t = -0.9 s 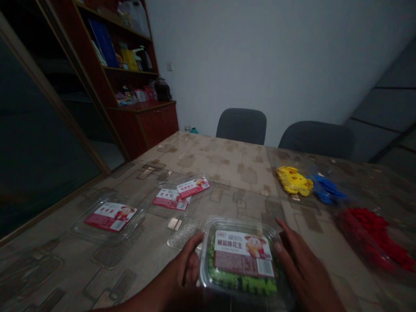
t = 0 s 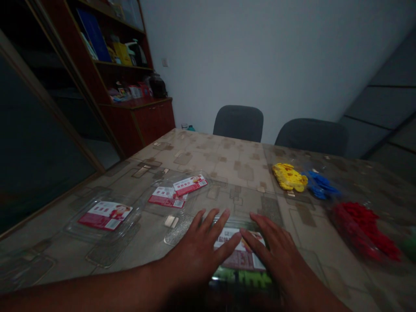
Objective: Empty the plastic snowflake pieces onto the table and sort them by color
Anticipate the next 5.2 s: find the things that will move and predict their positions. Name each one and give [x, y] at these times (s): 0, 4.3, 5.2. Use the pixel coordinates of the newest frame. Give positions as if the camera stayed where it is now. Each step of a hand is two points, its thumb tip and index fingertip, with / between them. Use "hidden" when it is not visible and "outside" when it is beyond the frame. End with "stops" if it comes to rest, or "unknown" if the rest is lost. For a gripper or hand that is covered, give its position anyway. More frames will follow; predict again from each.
lidded clear box of lime-green pieces: [239, 258] outside hidden
clear box of red pieces: [364, 230] [406, 239] [239, 239]
left hand: [220, 304]/[240, 235] [360, 236]/[366, 234] [213, 256]/[229, 255]

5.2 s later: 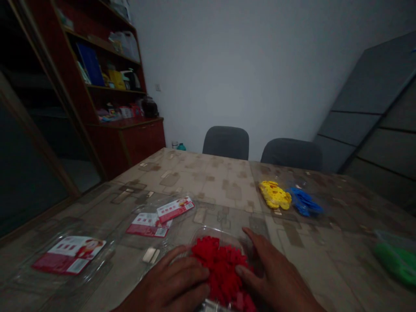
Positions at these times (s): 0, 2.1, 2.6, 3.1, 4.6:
clear box of red pieces: [221, 270] hidden hidden [213, 275] [215, 293]
clear lid with pink bean-snack label: [175, 209] [182, 212] [184, 220] [185, 213] [214, 281]
left hand: [195, 295]/[213, 291] [163, 237]/[173, 200] [172, 246]/[174, 204] [169, 237]/[177, 197] outside/[191, 272]

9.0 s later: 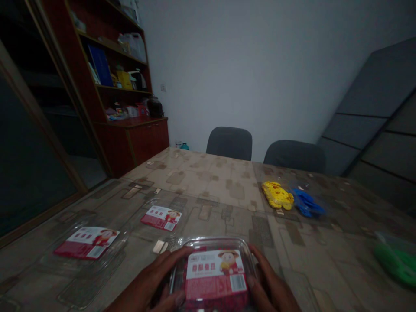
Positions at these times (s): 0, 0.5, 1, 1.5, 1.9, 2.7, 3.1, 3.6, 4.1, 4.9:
clear box of red pieces: [213, 279] [228, 270] [230, 261] [231, 264] [229, 262] [341, 256] [362, 257] [380, 256] [389, 257] [366, 249]
clear lid with pink bean-snack label: [215, 274] [229, 261] [230, 253] [231, 257] [229, 255] [339, 247] [361, 248] [379, 247] [386, 247] [379, 246]
clear box of bright green pieces: [396, 262] [396, 262] [396, 262] [396, 262] [396, 262] [396, 262] [415, 266] outside outside outside
left hand: [179, 295]/[193, 248] [206, 274]/[208, 239] [220, 278]/[224, 228] [229, 311]/[234, 241] [213, 293]/[232, 240] [347, 282]/[331, 231] [370, 281]/[343, 233] [415, 287]/[359, 233] outside/[365, 232] [365, 307]/[356, 253]
right hand: [251, 271]/[244, 245] [259, 256]/[253, 235] [238, 278]/[237, 226] [237, 308]/[230, 235] [246, 310]/[233, 231] [352, 279]/[328, 229] [408, 291]/[385, 247] outside/[403, 247] outside [405, 289]/[374, 266]

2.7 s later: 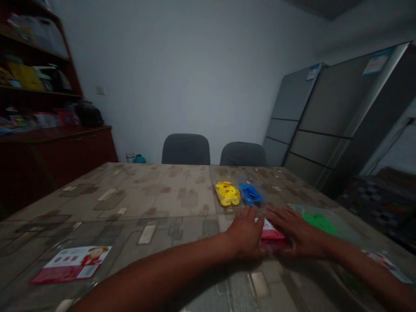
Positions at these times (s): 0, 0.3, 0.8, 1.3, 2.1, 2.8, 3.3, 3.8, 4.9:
lidded clear box of lime-green pieces: [377, 274] [377, 274] [377, 274] [388, 278] [371, 255] hidden hidden hidden hidden
clear box of red pieces: [272, 235] [284, 231] [294, 225] [299, 223] [288, 222] stops
clear box of yellow snowflakes: [228, 194] [228, 194] [228, 194] [228, 194] [228, 194] [226, 195] [222, 199] [221, 203] hidden
clear lid with pink bean-snack label: [271, 228] [284, 223] [294, 218] stops
clear box of bright green pieces: [318, 224] [314, 225] [321, 218] [322, 214] [322, 214] [322, 214] [322, 214] [322, 214] hidden
left hand: [273, 257]/[263, 216] [288, 249]/[273, 214] [311, 242]/[283, 211] [318, 237]/[286, 209] [282, 274]/[277, 230] unknown
right hand: [279, 252]/[263, 215] [313, 245]/[300, 216] [323, 229]/[309, 213] [356, 271]/[350, 255] [302, 247]/[289, 235] [224, 203]/[225, 205] [230, 202]/[239, 193] [221, 213]/[224, 191] unknown

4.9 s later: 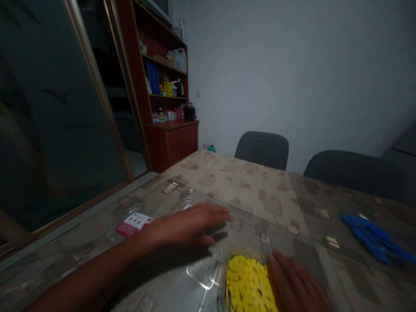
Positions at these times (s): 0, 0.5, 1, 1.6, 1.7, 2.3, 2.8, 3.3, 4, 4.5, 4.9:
clear box of yellow snowflakes: hidden hidden [259, 290] [266, 301] [265, 300] [261, 304] [262, 303] [261, 302] [271, 308] stops
clear lid with red spicy-snack label: [188, 206] [198, 220] [228, 218] [269, 290] [269, 293] [265, 295] [267, 294] [268, 293] [277, 306] stops
large clear lid with pink label: [134, 225] [134, 225] [137, 228] [144, 233] stops
left hand: [210, 246]/[233, 222] [182, 229]/[201, 201] [213, 197]/[220, 192] [243, 246]/[251, 239] [241, 245]/[249, 240] [235, 244]/[239, 248] [241, 245]/[236, 248] [239, 252]/[233, 252] [247, 268]/[235, 263] [247, 263]/[234, 262] [242, 261]/[236, 261]

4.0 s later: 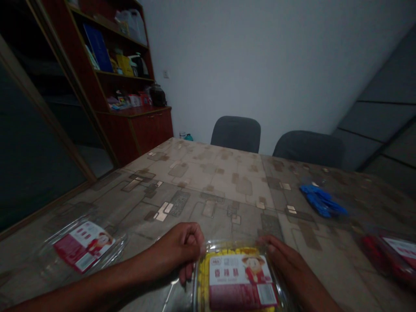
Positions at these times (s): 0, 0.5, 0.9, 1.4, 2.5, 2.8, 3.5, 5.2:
clear box of yellow snowflakes: [238, 281] [237, 282] [237, 283] [234, 281] [235, 284] [232, 281] [234, 276] outside
clear lid with red spicy-snack label: [241, 280] [240, 282] [240, 282] [237, 279] [240, 282] [236, 278] [240, 276] outside
left hand: [212, 253]/[203, 251] [212, 250]/[201, 250] [208, 248]/[205, 247] [209, 275]/[232, 254] [210, 284]/[236, 268] [215, 279]/[236, 277] [205, 266]/[228, 252] outside
right hand: [266, 241]/[256, 249] [256, 234]/[265, 255] [258, 235]/[260, 255] [240, 291]/[238, 246] [266, 307]/[251, 275] [264, 311]/[249, 278] [252, 310]/[240, 246] outside/[395, 259]

